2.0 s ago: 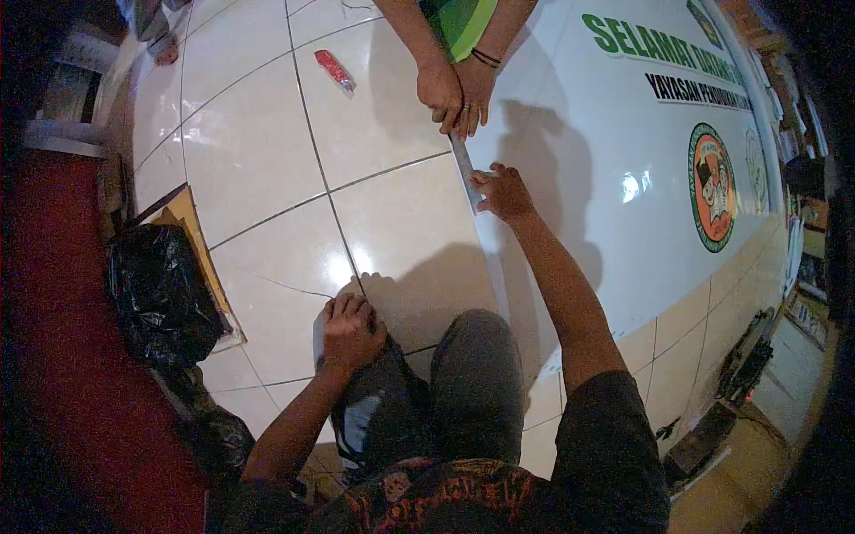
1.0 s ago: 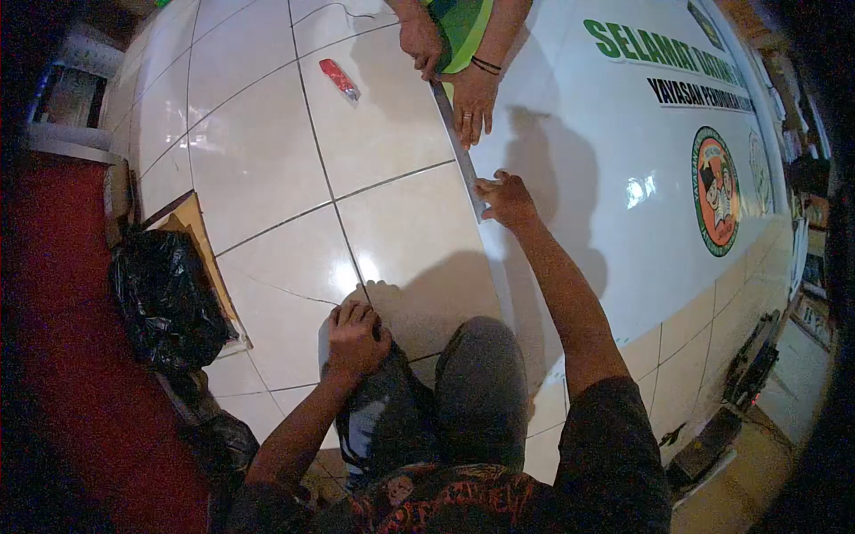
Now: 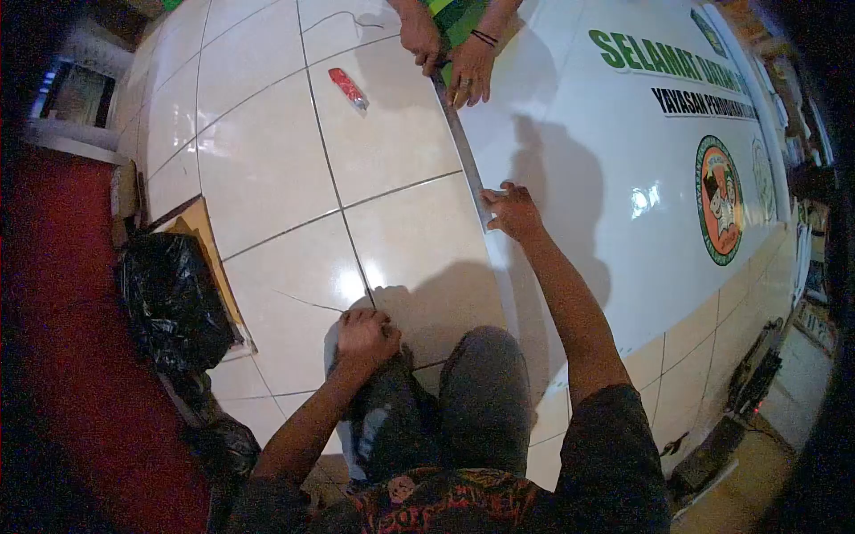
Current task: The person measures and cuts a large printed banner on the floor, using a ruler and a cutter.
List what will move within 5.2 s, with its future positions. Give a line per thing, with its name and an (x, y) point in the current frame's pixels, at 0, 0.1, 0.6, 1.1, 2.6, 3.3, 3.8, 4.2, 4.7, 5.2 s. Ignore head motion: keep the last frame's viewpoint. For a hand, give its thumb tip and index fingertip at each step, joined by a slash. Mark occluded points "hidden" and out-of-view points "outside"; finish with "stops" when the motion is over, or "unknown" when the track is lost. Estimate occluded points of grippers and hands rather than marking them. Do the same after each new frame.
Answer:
long metal ruler: (453, 121) (454, 122) (452, 123) (454, 123) (446, 109) stops
left hand: (395, 329)/(385, 314) (424, 290)/(418, 269) (474, 148)/(452, 119) (469, 159)/(457, 129) (472, 171)/(464, 125) (471, 154)/(463, 127) stops
right hand: (491, 225)/(482, 197) (492, 227)/(484, 199) (494, 231)/(485, 198) (492, 227)/(484, 195) (440, 93)/(435, 88) (431, 87)/(430, 76) stops

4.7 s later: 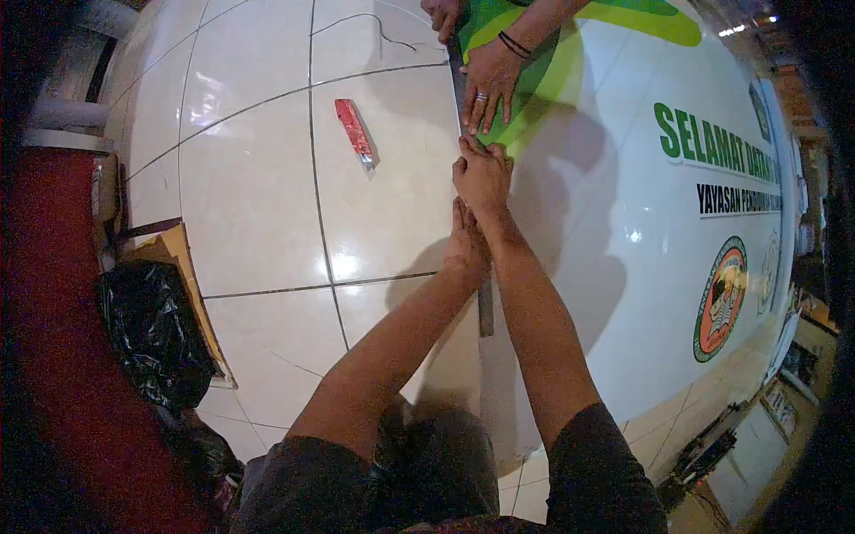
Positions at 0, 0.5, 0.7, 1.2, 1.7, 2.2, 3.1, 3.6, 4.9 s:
left hand: (487, 241)/(485, 205) (487, 244)/(487, 210) (486, 247)/(489, 212) (491, 243)/(491, 208) (490, 245)/(490, 209) (484, 245)/(487, 210) (493, 250)/(477, 209) (426, 280)/(428, 253) (348, 358)/(354, 337)
right hand: (463, 162)/(462, 139) (462, 161)/(463, 139) (463, 160)/(464, 139) (462, 160)/(464, 139) (462, 162)/(464, 139) (508, 220)/(506, 202) (491, 301)/(486, 281) stops

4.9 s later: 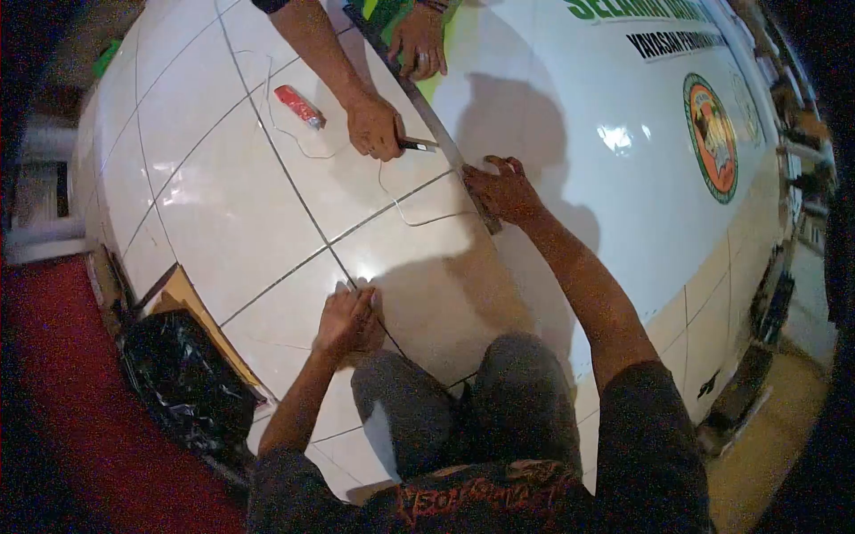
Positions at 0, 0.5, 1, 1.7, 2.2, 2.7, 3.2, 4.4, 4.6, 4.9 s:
long metal ruler: (426, 115) (422, 112) (453, 170) (492, 252) stops
left hand: (371, 315)/(368, 291) (406, 266)/(398, 235) (363, 381)/(339, 366) (350, 374)/(328, 361) stops
right hand: (479, 192)/(468, 174) (482, 191)/(467, 176) (460, 265)/(454, 243) (425, 337)/(414, 287) (425, 336)/(419, 306) (594, 344)/(608, 327) (595, 346)/(607, 326) (565, 370)/(565, 357) stops

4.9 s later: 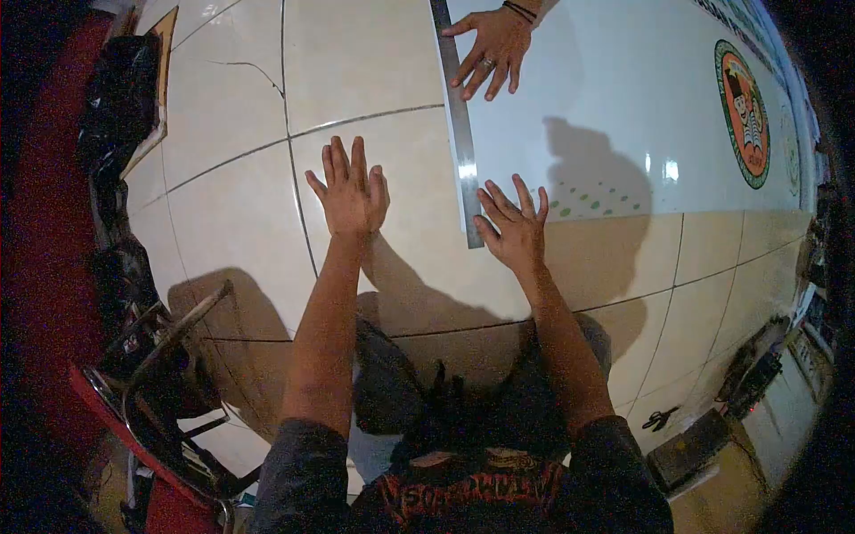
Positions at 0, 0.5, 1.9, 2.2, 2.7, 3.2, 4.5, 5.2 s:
right hand: (477, 220)/(481, 193) (477, 220)/(479, 193) (476, 221)/(480, 194) (508, 221)/(528, 191) (484, 323)/(522, 300) (459, 317)/(499, 293) (474, 286)/(492, 271) (475, 281)/(479, 258)

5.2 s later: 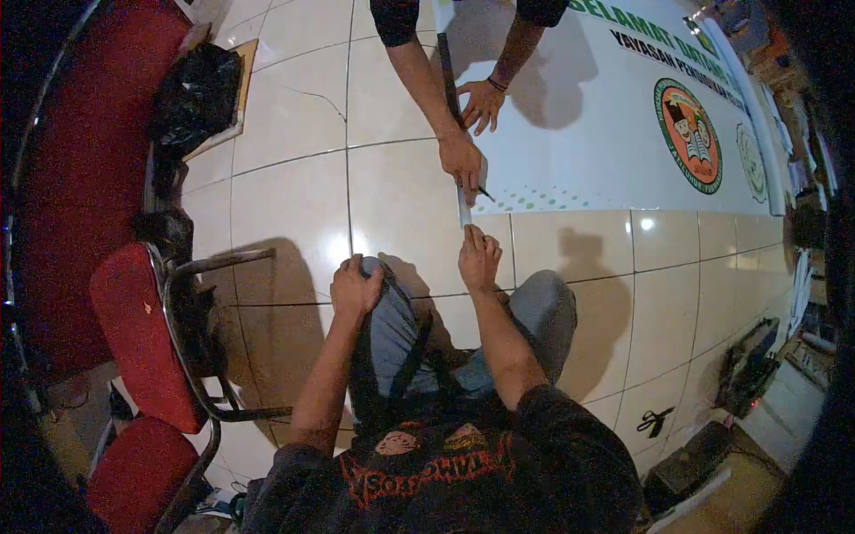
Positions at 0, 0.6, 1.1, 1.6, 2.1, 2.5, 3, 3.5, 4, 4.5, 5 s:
left hand: (377, 267)/(357, 257) (378, 267)/(357, 257) (456, 271)/(447, 244) (475, 270)/(465, 236) (482, 260)/(466, 229) (479, 258)/(465, 227) (480, 261)/(468, 232) (483, 263)/(467, 232) (487, 264)/(467, 230) (487, 258)/(470, 225) (481, 227)/(466, 205)
right hand: (467, 245)/(470, 227) (467, 245)/(469, 226) (476, 236)/(467, 219) (474, 236)/(465, 217) (480, 237)/(469, 220) (529, 230)/(535, 211) (474, 222)/(472, 213) (473, 223)/(468, 198) (472, 222)/(470, 198) (464, 205)/(463, 190) (469, 188)/(466, 173)

